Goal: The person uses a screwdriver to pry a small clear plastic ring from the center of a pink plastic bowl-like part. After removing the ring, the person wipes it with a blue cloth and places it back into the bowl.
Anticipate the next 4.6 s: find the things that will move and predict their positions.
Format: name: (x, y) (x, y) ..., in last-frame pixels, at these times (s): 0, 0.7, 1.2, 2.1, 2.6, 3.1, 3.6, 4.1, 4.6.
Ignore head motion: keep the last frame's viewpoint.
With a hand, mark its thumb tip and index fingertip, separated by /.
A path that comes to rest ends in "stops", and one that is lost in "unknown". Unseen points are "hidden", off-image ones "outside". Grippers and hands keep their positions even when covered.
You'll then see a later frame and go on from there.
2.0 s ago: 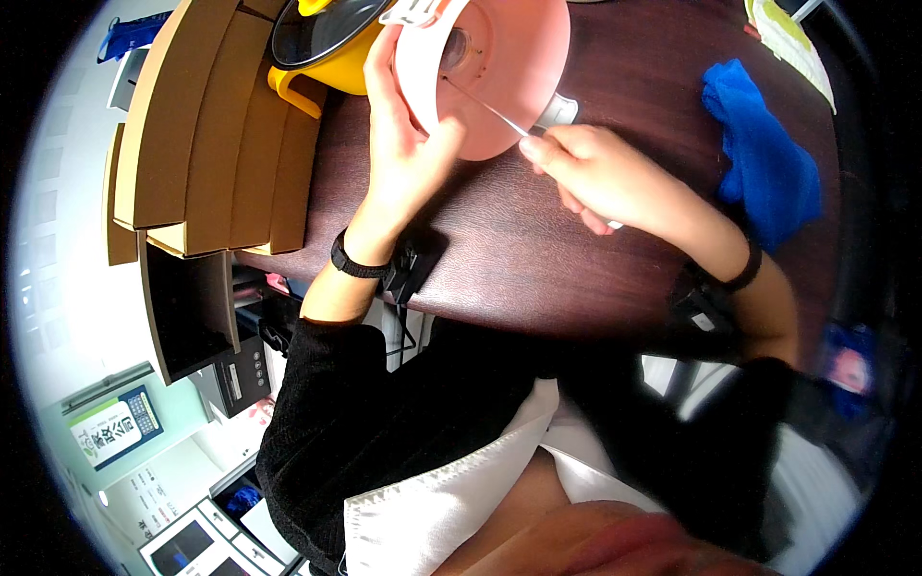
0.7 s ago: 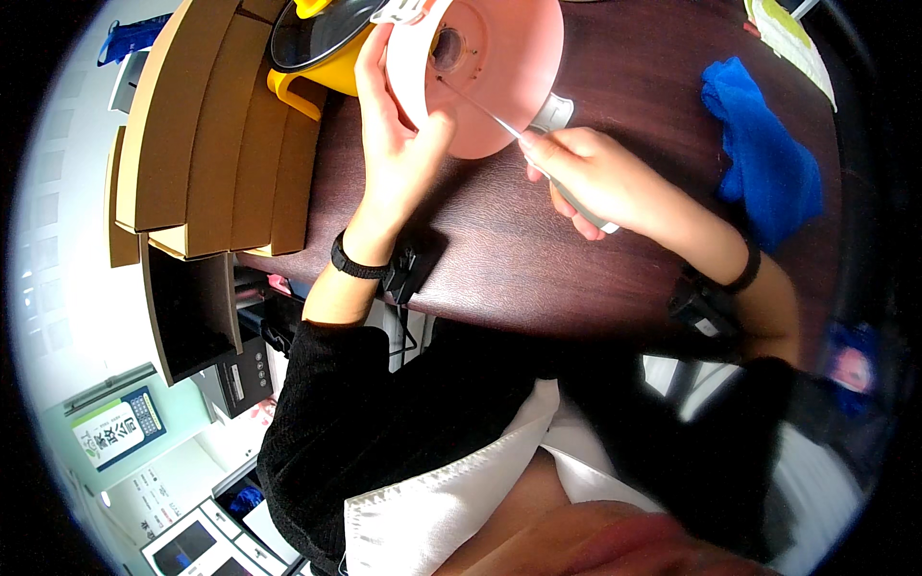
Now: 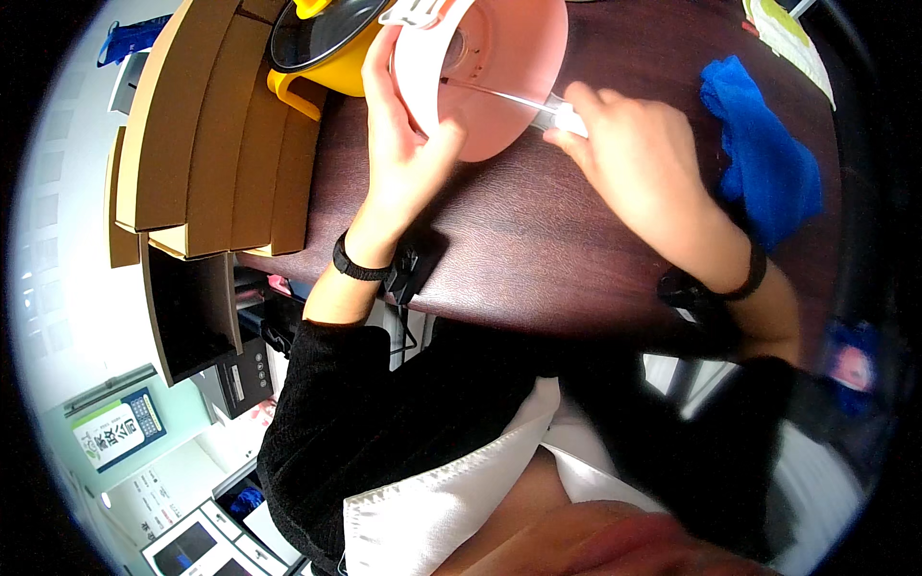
pink plastic bowl-shaped housing: (481, 72) (466, 59) (462, 59) (474, 67) (464, 64) (462, 61) (462, 68) (476, 71) (477, 71)
gray-and-white handled screwdriver: (555, 112) (654, 104) (639, 90) (639, 90) (639, 90) (657, 99) (629, 80) (539, 122) (539, 120)
tiny metal screw: hidden hidden hidden hidden (587, 82) (604, 86) (622, 90) (640, 95) (640, 95)
left hand: (454, 112)/(392, 26) (439, 88)/(385, 21) (420, 81)/(371, 19) (443, 96)/(398, 21) (433, 80)/(394, 18) (424, 70)/(385, 18) (417, 76)/(390, 21) (424, 84)/(401, 20) (427, 86)/(402, 19)
right hand: (558, 135)/(586, 115) (653, 115)/(676, 110) (543, 98)/(555, 82) (515, 99)/(528, 93) (591, 43)/(609, 43) (647, 118)/(677, 100) (646, 89)/(614, 103) (558, 111)/(533, 139) (564, 108)/(529, 141)

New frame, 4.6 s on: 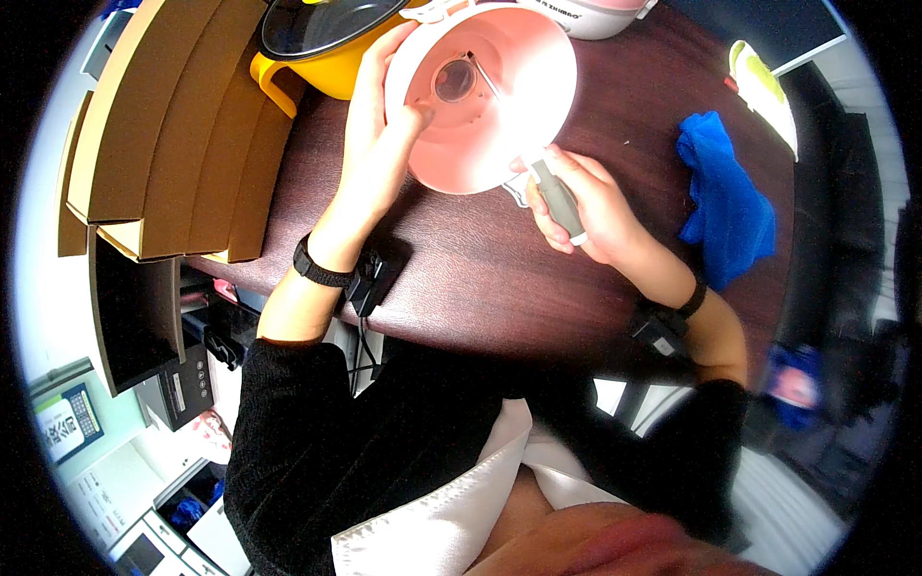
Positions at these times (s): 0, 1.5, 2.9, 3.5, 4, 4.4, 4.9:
pink plastic bowl-shaped housing: (481, 96) (492, 102) (488, 115) stops
gray-and-white handled screwdriver: (530, 154) (552, 145) (527, 171) (545, 161) (531, 169) (537, 183) (543, 170)
left hand: (428, 103)/(415, 26) (436, 126)/(427, 30) (432, 142)/(413, 53) (430, 139)/(412, 48) (435, 128)/(406, 57) (430, 152)/(412, 63) (428, 149)/(408, 61)
right hand: (553, 145)/(513, 172) (564, 140)/(548, 156) (535, 168)/(519, 206) (541, 173)/(553, 176) (538, 165)/(525, 209) (538, 180)/(529, 221) (529, 188)/(548, 181)

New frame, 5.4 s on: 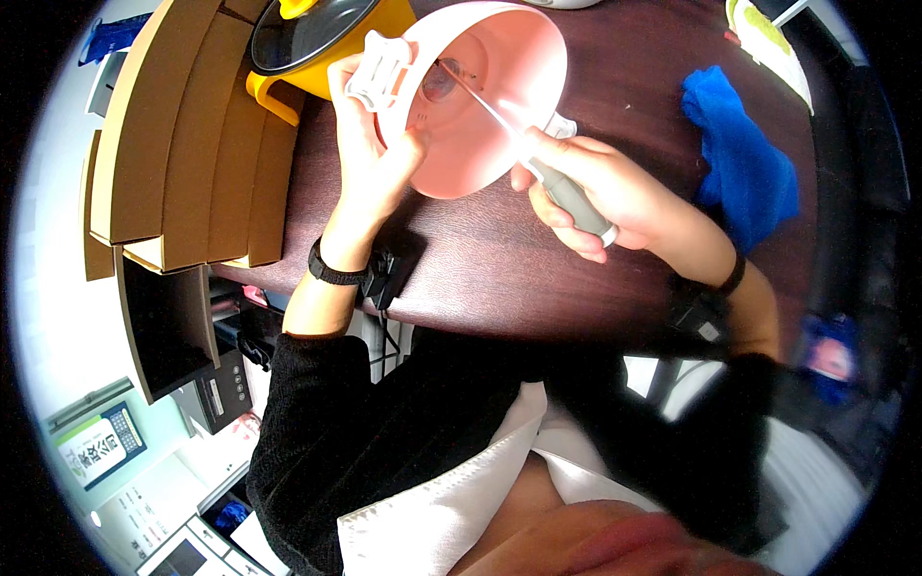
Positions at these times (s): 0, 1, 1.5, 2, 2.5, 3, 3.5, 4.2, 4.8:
gray-and-white handled screwdriver: (524, 151) (531, 142) (520, 151) (549, 134) (532, 141) (537, 141) (529, 144) (543, 141) (537, 146)
right hand: (536, 129)/(522, 190) (541, 123)/(534, 178) (534, 132)/(517, 200) (540, 144)/(567, 161) (544, 124)/(527, 188) (524, 153)/(550, 164) (541, 124)/(532, 186) (529, 158)/(555, 154) (540, 122)/(542, 182)

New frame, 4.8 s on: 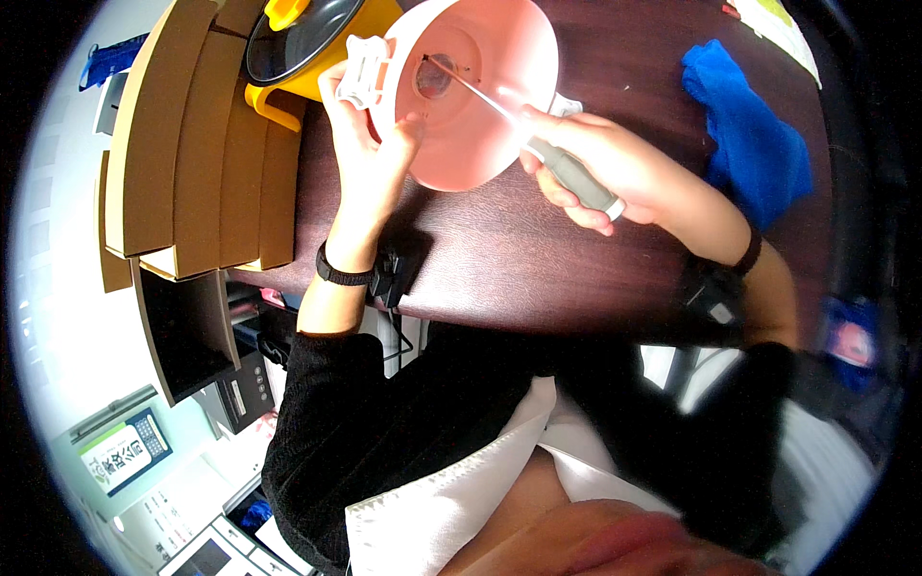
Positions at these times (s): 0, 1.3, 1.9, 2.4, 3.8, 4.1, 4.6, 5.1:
gray-and-white handled screwdriver: (527, 135) (526, 140) (521, 140) (519, 142) (521, 136) (520, 137) (545, 120) (538, 110)
right hand: (528, 111)/(536, 171) (529, 115)/(542, 175) (528, 115)/(532, 182) (527, 119)/(529, 186) (525, 118)/(537, 179) (523, 120)/(536, 180) (534, 140)/(567, 136) (535, 113)/(550, 158)

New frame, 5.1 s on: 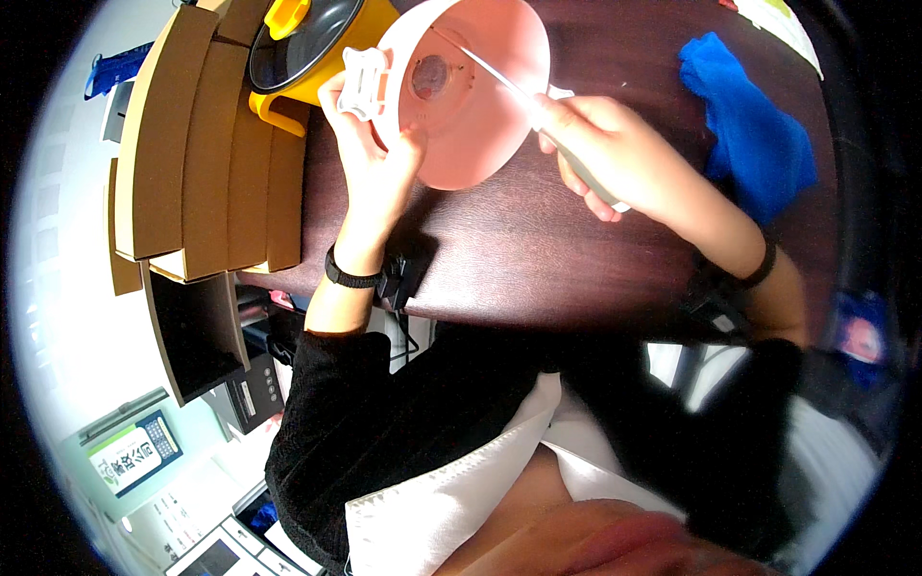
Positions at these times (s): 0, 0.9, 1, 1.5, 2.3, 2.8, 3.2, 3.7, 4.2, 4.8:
pink plastic bowl-shaped housing: (462, 89) (461, 89) (456, 82) (497, 87) (508, 113) (498, 102) (497, 96) (498, 96) (496, 91) (491, 88)
gray-and-white handled screwdriver: (534, 108) (510, 148) (535, 145) (615, 121) (640, 105) (550, 177) (543, 181) (541, 183) (529, 185) (545, 159)
left hand: (411, 129)/(358, 67) (411, 115)/(356, 65) (407, 99)/(358, 56) (429, 86)/(429, 44) (421, 81)/(460, 68) (429, 105)/(445, 49) (444, 111)/(436, 46) (447, 123)/(437, 43) (481, 153)/(426, 42) (454, 125)/(415, 45)
right hand: (531, 111)/(549, 156) (518, 133)/(524, 182) (541, 134)/(546, 176) (588, 133)/(594, 151) (618, 122)/(622, 133) (563, 176)/(549, 206) (560, 165)/(535, 212) (559, 167)/(535, 216) (540, 173)/(520, 222) (538, 174)/(559, 178)

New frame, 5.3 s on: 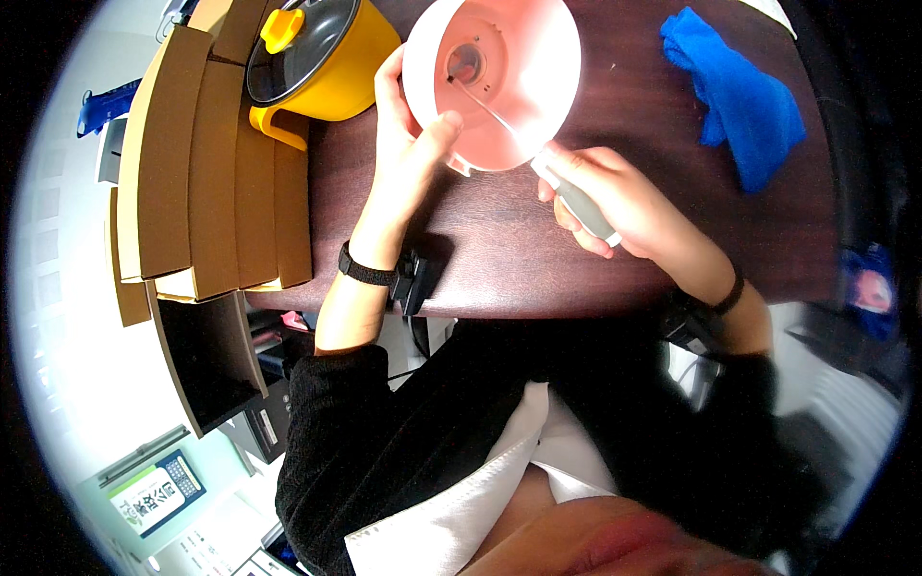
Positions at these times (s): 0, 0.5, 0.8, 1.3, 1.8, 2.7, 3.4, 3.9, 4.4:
gray-and-white handled screwdriver: (537, 163) (536, 161) (551, 140) (537, 153) (539, 165) (556, 139) (531, 164) stops
right hand: (553, 141)/(550, 201) (542, 152)/(547, 200) (548, 161)/(581, 153) (548, 143)/(546, 189) (550, 143)/(550, 200) (554, 151)/(576, 153) (542, 144)/(543, 199) (545, 148)/(545, 204) (545, 152)/(543, 202)

